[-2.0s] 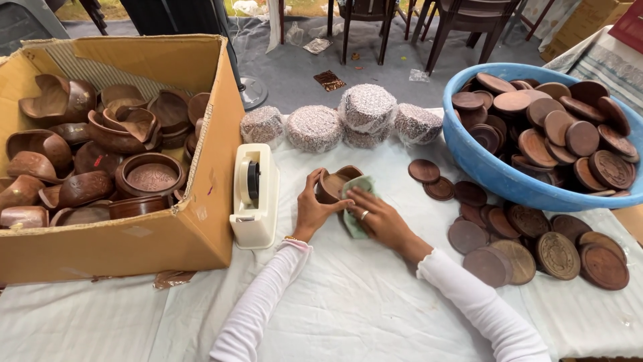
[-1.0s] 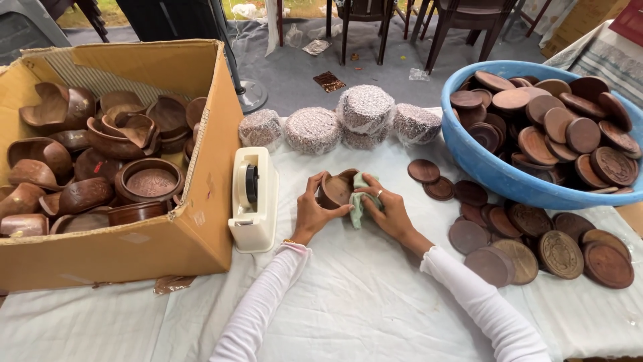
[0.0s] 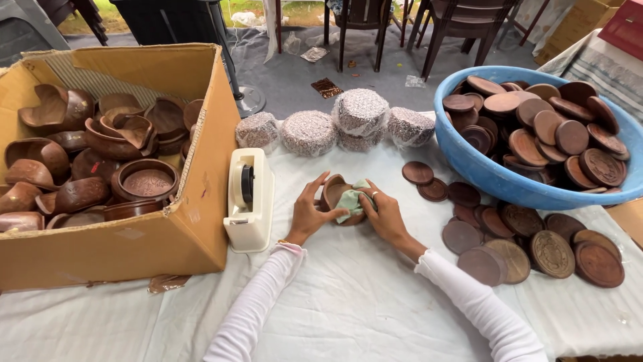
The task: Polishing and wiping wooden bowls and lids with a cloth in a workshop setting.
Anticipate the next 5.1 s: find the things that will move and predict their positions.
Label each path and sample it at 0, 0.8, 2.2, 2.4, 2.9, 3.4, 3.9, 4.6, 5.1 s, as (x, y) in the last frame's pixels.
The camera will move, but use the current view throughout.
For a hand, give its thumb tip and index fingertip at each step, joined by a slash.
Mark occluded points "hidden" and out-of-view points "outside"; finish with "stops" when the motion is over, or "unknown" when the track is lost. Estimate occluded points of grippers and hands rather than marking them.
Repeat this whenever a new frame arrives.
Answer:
light green cloth: (352, 202) (344, 190) (333, 191) (332, 193) (331, 196) (335, 205) (333, 210) (344, 195) (381, 161)
left hand: (348, 211)/(328, 173) (351, 232)/(325, 169) (349, 232)/(318, 169) (350, 232)/(316, 169) (350, 233)/(317, 169) (349, 232)/(322, 169) (351, 229)/(313, 167) (352, 231)/(315, 167) (361, 229)/(347, 181)
right hand: (361, 196)/(358, 189) (357, 192)/(346, 168) (339, 211)/(323, 187) (336, 209)/(322, 193) (347, 207)/(323, 196) (349, 212)/(326, 199) (349, 218)/(328, 214) (353, 195)/(334, 180) (385, 159)/(382, 144)

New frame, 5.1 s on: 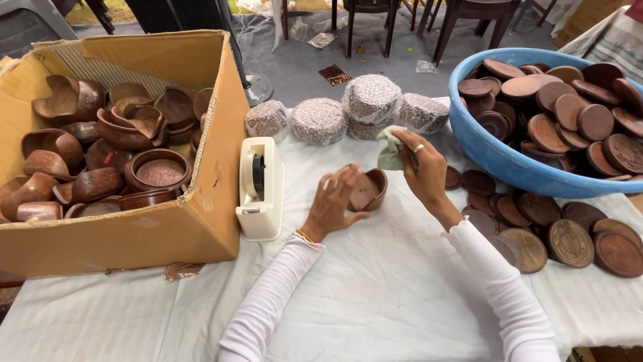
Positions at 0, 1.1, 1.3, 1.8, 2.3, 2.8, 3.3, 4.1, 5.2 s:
notched wooden bowl: (365, 189) (361, 179) (351, 175) (351, 178) (360, 185) (365, 184) (370, 185) (368, 184) (351, 193)
light green cloth: (393, 149) (375, 162) (356, 164) (370, 175) (363, 174) (376, 171) (380, 169) (385, 171) (361, 184)
left hand: (371, 218)/(358, 170) (361, 194)/(354, 188) (349, 188)/(346, 181) (332, 177)/(341, 176) (352, 198)/(355, 185) (363, 198)/(360, 188) (367, 200)/(362, 189) (366, 200)/(354, 175) (366, 209)/(346, 178)
right hand: (397, 147)/(394, 131) (387, 162)/(377, 157) (364, 179)/(357, 159) (377, 180)/(378, 160) (355, 194)/(350, 173) (382, 165)/(375, 151) (384, 162)/(370, 155) (390, 158)/(371, 158) (366, 179)/(355, 173)

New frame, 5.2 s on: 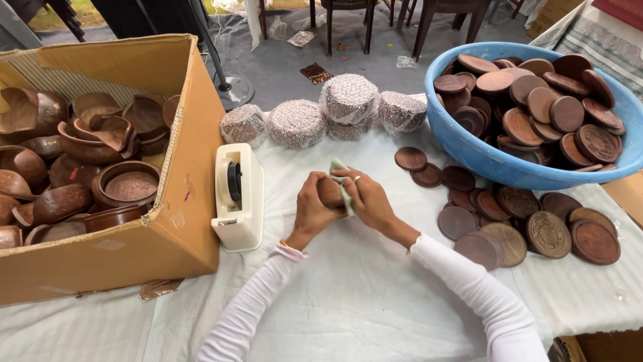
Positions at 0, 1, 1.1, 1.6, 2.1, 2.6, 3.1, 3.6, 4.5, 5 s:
notched wooden bowl: (333, 193) (333, 192) (336, 189) (339, 190) (347, 197) (345, 189) (343, 188) (340, 194) (329, 173) (334, 175)
light green cloth: (343, 183) (350, 178) (357, 181) (354, 174) (357, 191) (356, 184) (342, 185) (345, 188) (372, 174) (453, 187)
left hand: (349, 208)/(327, 178) (347, 206)/(323, 191) (348, 205)/(323, 191) (350, 206)/(325, 192) (353, 213)/(340, 199) (349, 210)/(342, 201) (327, 191)/(331, 202) (327, 191)/(336, 200) (325, 194)/(335, 177) (327, 200)/(322, 168)
right hand: (347, 179)/(336, 173) (359, 171)/(344, 160) (365, 167)/(349, 157) (358, 171)/(345, 160) (358, 171)/(351, 173) (360, 173)/(349, 162) (329, 217)/(325, 184) (341, 190)/(349, 162) (380, 175)/(376, 162) (460, 191)/(452, 184)

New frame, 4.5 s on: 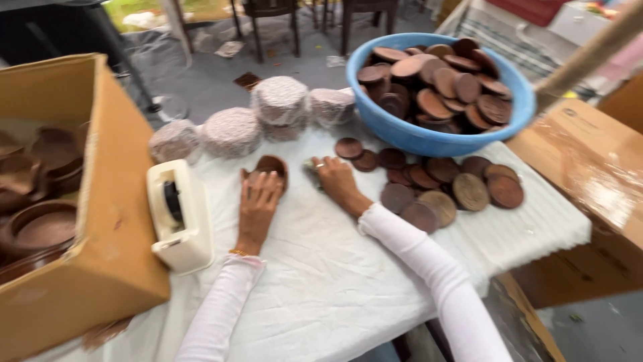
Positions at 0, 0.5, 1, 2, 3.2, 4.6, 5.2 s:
light green cloth: (313, 171) (384, 169) (415, 204) (416, 182) (325, 191) (307, 191) (315, 184)
carved olive-brown wooden lid: (470, 191) (470, 191) (470, 191) (416, 171) (299, 198) (298, 198) (296, 193)
left hand: (271, 198)/(278, 180) (274, 203)/(261, 173) (279, 202)/(254, 175) (283, 201)/(265, 178) (293, 198)/(301, 193) (318, 227)/(298, 180) (311, 223)/(293, 178)
right hand: (321, 171)/(315, 159) (390, 171)/(383, 166) (400, 226)/(424, 195) (403, 197)/(435, 174) (321, 192)/(323, 169) (315, 200)/(307, 189) (321, 190)/(312, 180)

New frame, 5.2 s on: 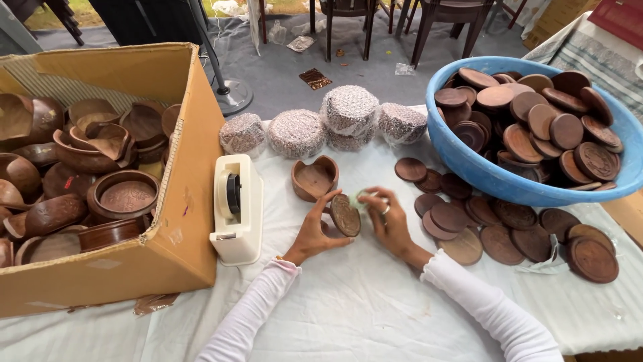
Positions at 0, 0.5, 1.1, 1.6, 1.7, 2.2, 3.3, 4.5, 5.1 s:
light green cloth: (363, 201) (360, 216) (359, 213) (350, 219) (349, 216) (345, 221) (348, 209) (358, 209) (363, 203)
right hand: (368, 209)/(361, 197) (359, 231)/(356, 206) (354, 229)/(349, 207) (353, 231)/(341, 215) (350, 231)/(339, 218) (352, 235)/(333, 222) (358, 221)/(349, 208) (357, 227)/(349, 213) (359, 208)/(360, 195)

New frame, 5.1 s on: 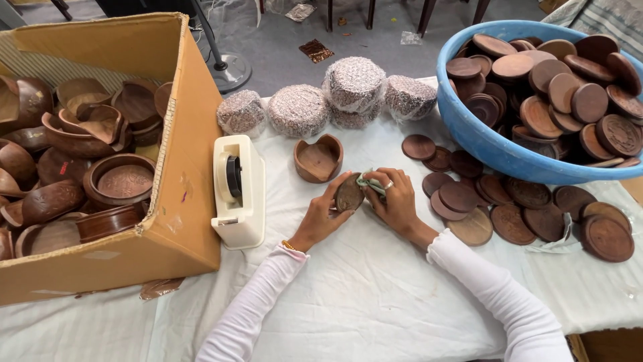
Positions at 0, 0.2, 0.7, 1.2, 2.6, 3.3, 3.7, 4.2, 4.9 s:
light green cloth: (370, 185) (353, 201) (371, 184) (355, 198) (336, 194) (355, 180) (357, 181) stops
left hand: (355, 213)/(348, 171) (356, 219)/(349, 171) (356, 221)/(348, 171) (356, 217)/(344, 168) (349, 204)/(336, 162) stops
right hand: (365, 190)/(366, 176) (359, 206)/(356, 195) (366, 192)/(366, 176) (358, 206)/(353, 197) (345, 200)/(335, 192) (354, 191)/(351, 176) (355, 188)/(355, 175) stops

